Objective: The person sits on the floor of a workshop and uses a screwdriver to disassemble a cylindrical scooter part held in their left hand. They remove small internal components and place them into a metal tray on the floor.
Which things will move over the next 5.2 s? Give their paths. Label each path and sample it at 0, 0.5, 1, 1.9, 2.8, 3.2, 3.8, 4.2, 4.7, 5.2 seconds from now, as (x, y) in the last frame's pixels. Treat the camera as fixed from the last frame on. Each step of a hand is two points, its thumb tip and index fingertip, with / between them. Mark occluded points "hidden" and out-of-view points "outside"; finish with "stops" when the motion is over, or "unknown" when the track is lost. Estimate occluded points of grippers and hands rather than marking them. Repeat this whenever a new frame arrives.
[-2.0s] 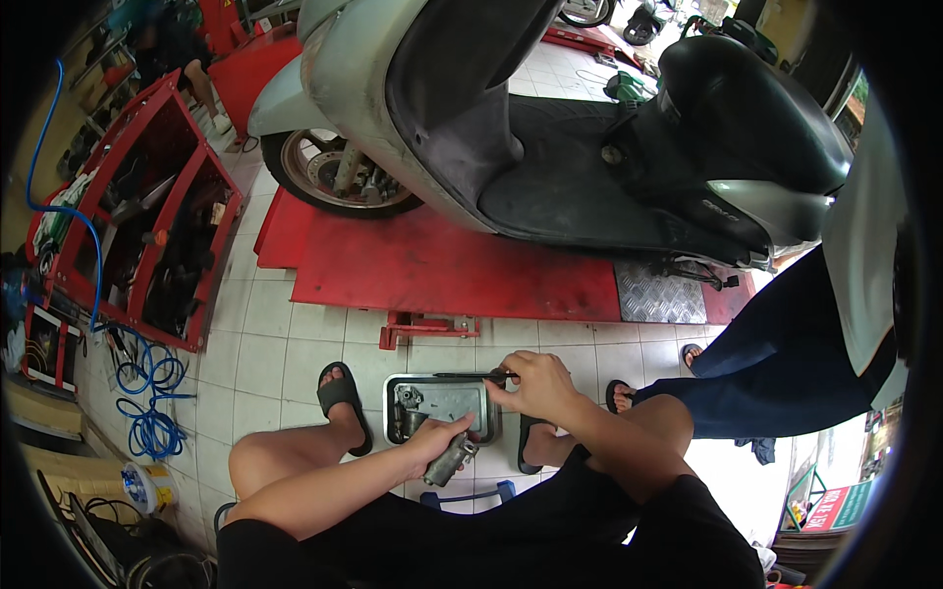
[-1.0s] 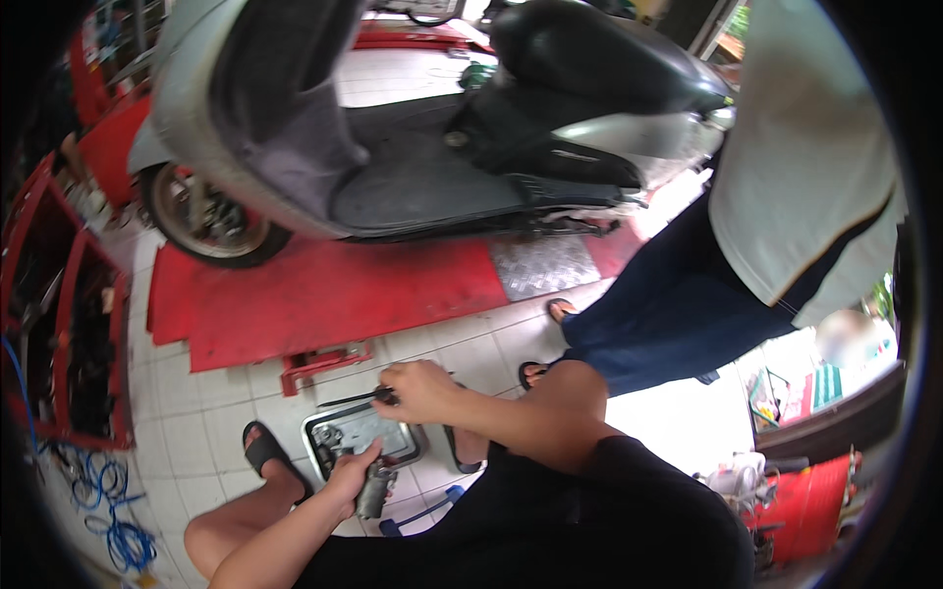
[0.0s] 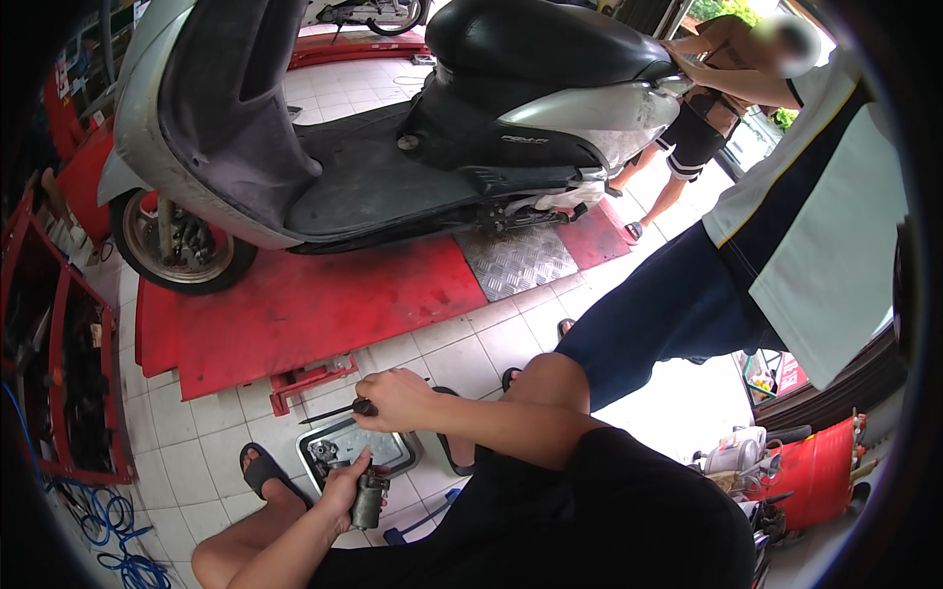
cylindrical metal starter motor: (368, 501) (366, 501) (357, 494) (355, 495) (352, 491) (348, 491) (355, 493) (364, 493) stops
thin black screwdriver shaft: (332, 414) (355, 356) (444, 253) (375, 305) (376, 301) (369, 303) (379, 301) (390, 299) stops
dark screwdriver handle: (362, 406) (382, 360) (472, 268) (414, 310) (414, 308) (408, 309) (418, 308) stops
left hand: (366, 449)/(386, 475) (360, 451)/(383, 476) (346, 445)/(372, 471) (348, 444)/(372, 469) (346, 441)/(370, 466) (341, 441)/(366, 467) (348, 442)/(372, 467) (358, 442)/(381, 467) stops
right hand: (361, 418)/(374, 403) (378, 368)/(389, 359) (460, 272)/(475, 268) (406, 317)/(419, 308) (406, 313)/(422, 305) (399, 316)/(414, 308) (409, 314)/(426, 306) stops

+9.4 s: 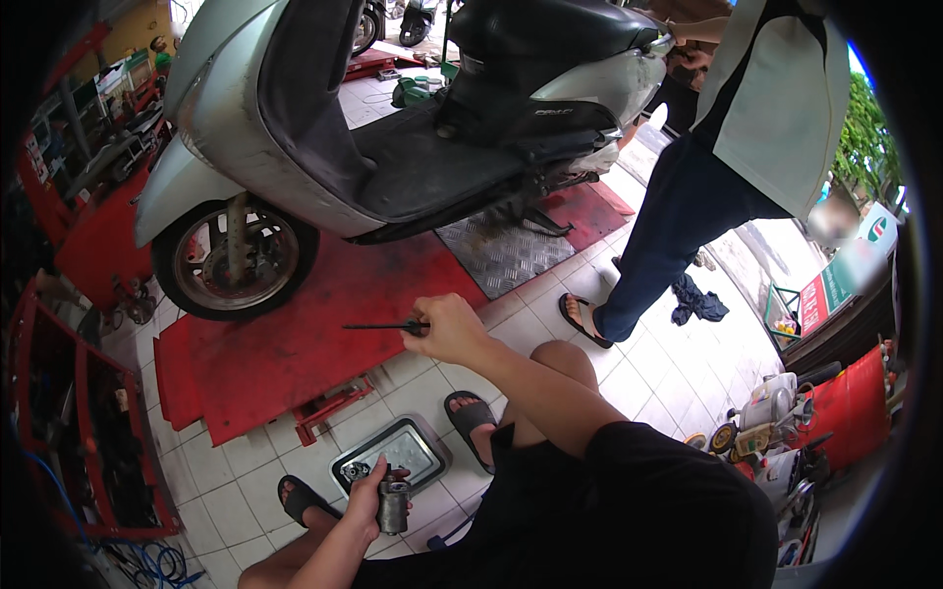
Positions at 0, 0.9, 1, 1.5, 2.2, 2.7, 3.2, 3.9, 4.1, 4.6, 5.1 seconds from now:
cylindrical metal starter motor: (392, 505) (406, 502) (409, 505) (432, 532) (441, 546) (447, 536) (448, 538) (425, 538) (426, 540) (438, 536) (427, 501)
thin black screwdriver shaft: (377, 327) (396, 377) (402, 375) (388, 394) (394, 419) (281, 439) (234, 392) (244, 412) (330, 445) (382, 428) outside
dark screwdriver handle: (415, 327) (384, 429) (378, 430) (372, 445) (382, 458) (271, 469) (220, 424) stops
silver scooter with black seat: (405, 143) (405, 143) (405, 143) (405, 143) (405, 143) (405, 143) (405, 143) (405, 143) (405, 143) (405, 143) (401, 104)
left hand: (380, 456)/(407, 476) (389, 449)/(418, 467) (392, 453)/(421, 472) (424, 479)/(452, 499) (435, 494)/(457, 514) (444, 490)/(452, 524) (444, 495)/(456, 518) (423, 497)/(437, 509) (430, 492)/(447, 509) (449, 490)/(459, 507) (423, 473)/(437, 489)
right hand: (409, 336)/(421, 323) (400, 399)/(413, 398) (395, 396)/(406, 400) (388, 419)/(400, 420) (399, 442)/(407, 442) (290, 465)/(302, 456) (245, 421)/(245, 410) (262, 427)/(266, 420) (343, 442)/(355, 432) (391, 429)/(406, 431) outside

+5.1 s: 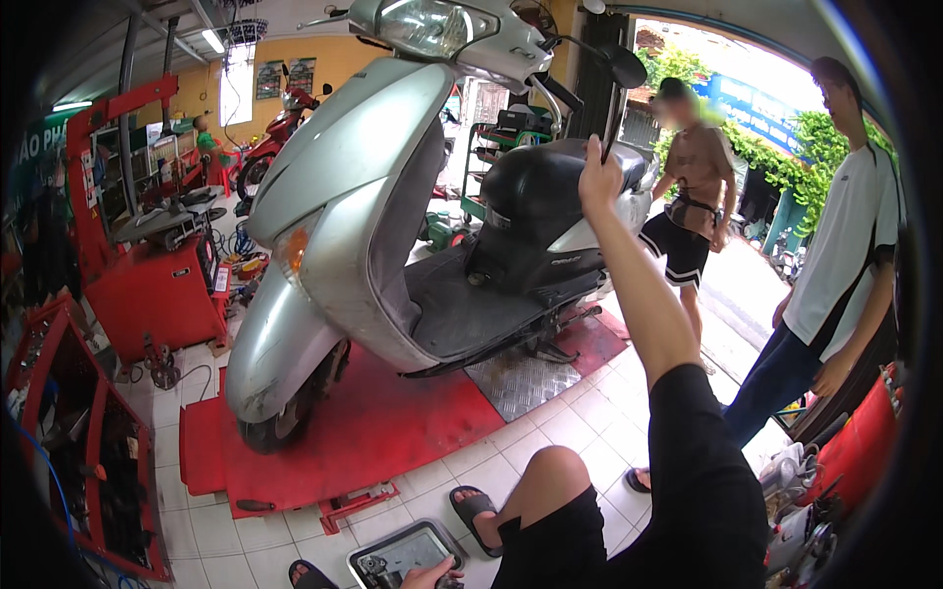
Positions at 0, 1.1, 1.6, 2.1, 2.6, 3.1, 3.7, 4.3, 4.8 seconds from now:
cylindrical metal starter motor: (449, 583) (424, 586) (416, 588) (416, 587) outside outside outside outside hidden
thin black screwdriver shaft: (610, 135) (523, 77) (504, 134) (477, 213) (446, 305) (456, 546) (461, 489) (339, 405) (320, 418)
metal tray with parts: (405, 560) (405, 560) (405, 560) (405, 560) (405, 560) (405, 560) (411, 542) (288, 464) (274, 453)
silver scooter with black seat: (435, 250) (404, 266) (397, 269) (386, 282) (321, 343) stops
left hand: (447, 560)/(458, 574) (420, 546)/(439, 564) (410, 545)/(431, 562) (411, 543)/(431, 560) (432, 549)/(450, 567) (464, 557)/(475, 581) (473, 552)/(483, 577) (451, 550)/(467, 578) (433, 538)/(460, 570)
right hand: (592, 140)/(588, 153) (518, 26)/(512, 33) outside outside (410, 335)/(407, 352) (464, 555)/(476, 547) (465, 513)/(471, 511) (345, 439)/(347, 440) (323, 437)/(330, 440)

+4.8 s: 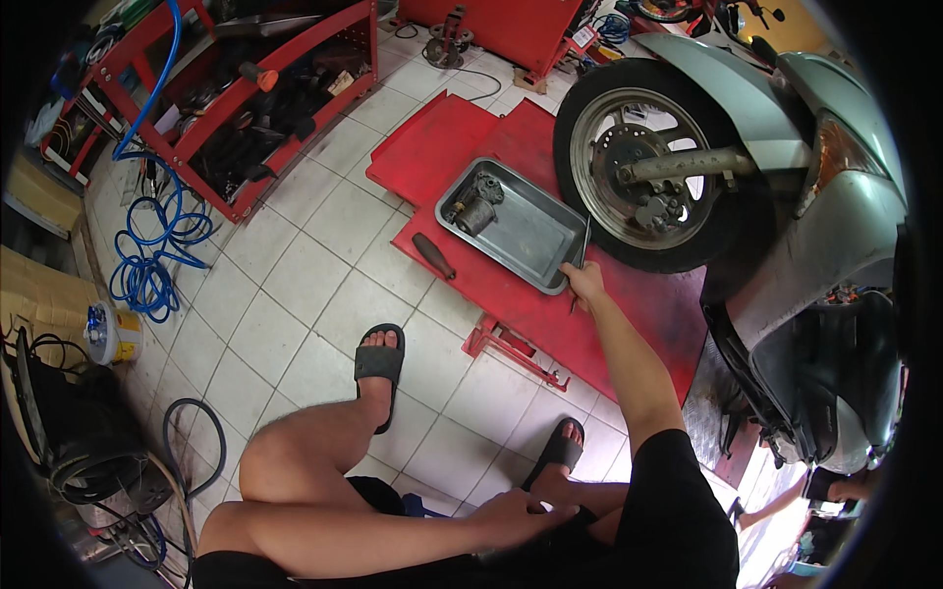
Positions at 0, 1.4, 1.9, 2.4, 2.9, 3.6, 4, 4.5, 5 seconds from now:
cylindrical metal starter motor: hidden (524, 406) (504, 324) (491, 312) (489, 212) (384, 133) (386, 127) (400, 131) (397, 127)
thin black screwdriver shaft: (584, 247) hidden (449, 359) (493, 237) (521, 222) (558, 265) (562, 281) (558, 283) (464, 315)
low blue stool: (420, 508) (415, 428) (432, 438) stops
left hand: (577, 514)/(535, 539) (567, 346)/(558, 391) (554, 249)/(551, 305) (525, 211)/(549, 279) (492, 117)/(535, 182) (364, 50)/(422, 82) (372, 41)/(431, 74) (391, 43)/(446, 80) (396, 47)/(445, 80)
right hand: (566, 263)/(567, 272) (420, 476)/(424, 486) (440, 382)/(443, 385) (502, 250)/(496, 261) (527, 247)/(536, 253) (547, 287)/(559, 297) (547, 297)/(551, 300) (543, 302)/(553, 308) (463, 335)/(474, 334)

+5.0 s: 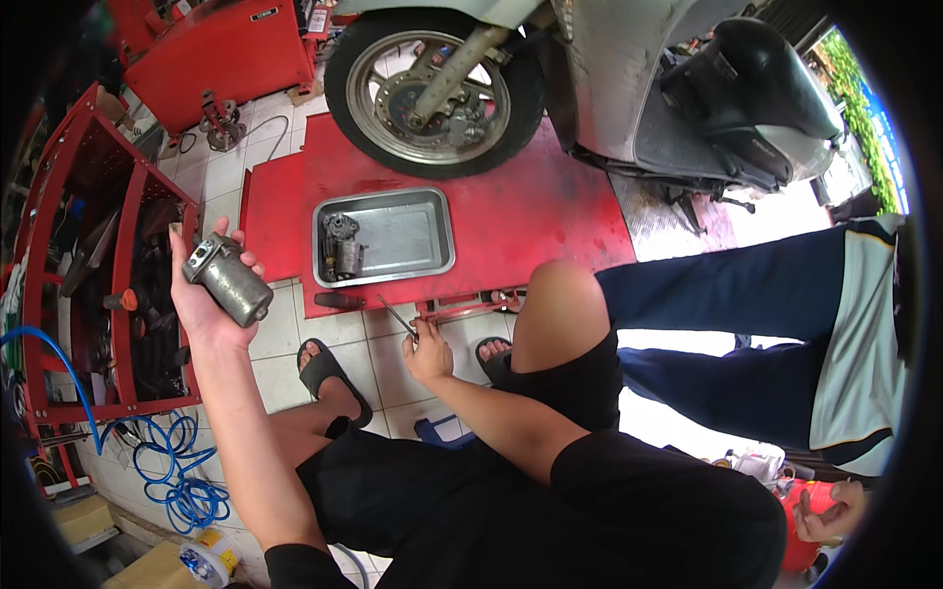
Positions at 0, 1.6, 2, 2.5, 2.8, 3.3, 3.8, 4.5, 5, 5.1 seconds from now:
cylindrical metal starter motor: (228, 280) (225, 281) (223, 286) (180, 423) (176, 424) (183, 409) (189, 407) stops
thin black screwdriver shaft: (399, 320) (409, 326) (382, 349) (239, 303) (231, 317) (246, 314) (256, 317) (246, 311) (254, 305) (256, 302)
left hand: (177, 233)/(224, 217) (174, 233)/(220, 218) (166, 238)/(217, 220) (124, 397)/(151, 362) (128, 412)/(148, 381) (137, 397)/(159, 368) (142, 397)/(165, 369) stops
right hand: (411, 334)/(419, 325) (420, 343)/(428, 345) (398, 357)/(411, 359) (254, 342)/(255, 343) (247, 349)/(252, 339) (273, 345)/(277, 336) (276, 348)/(277, 338) (273, 341)/(273, 333) (281, 341)/(281, 329) (284, 339)/(284, 327)

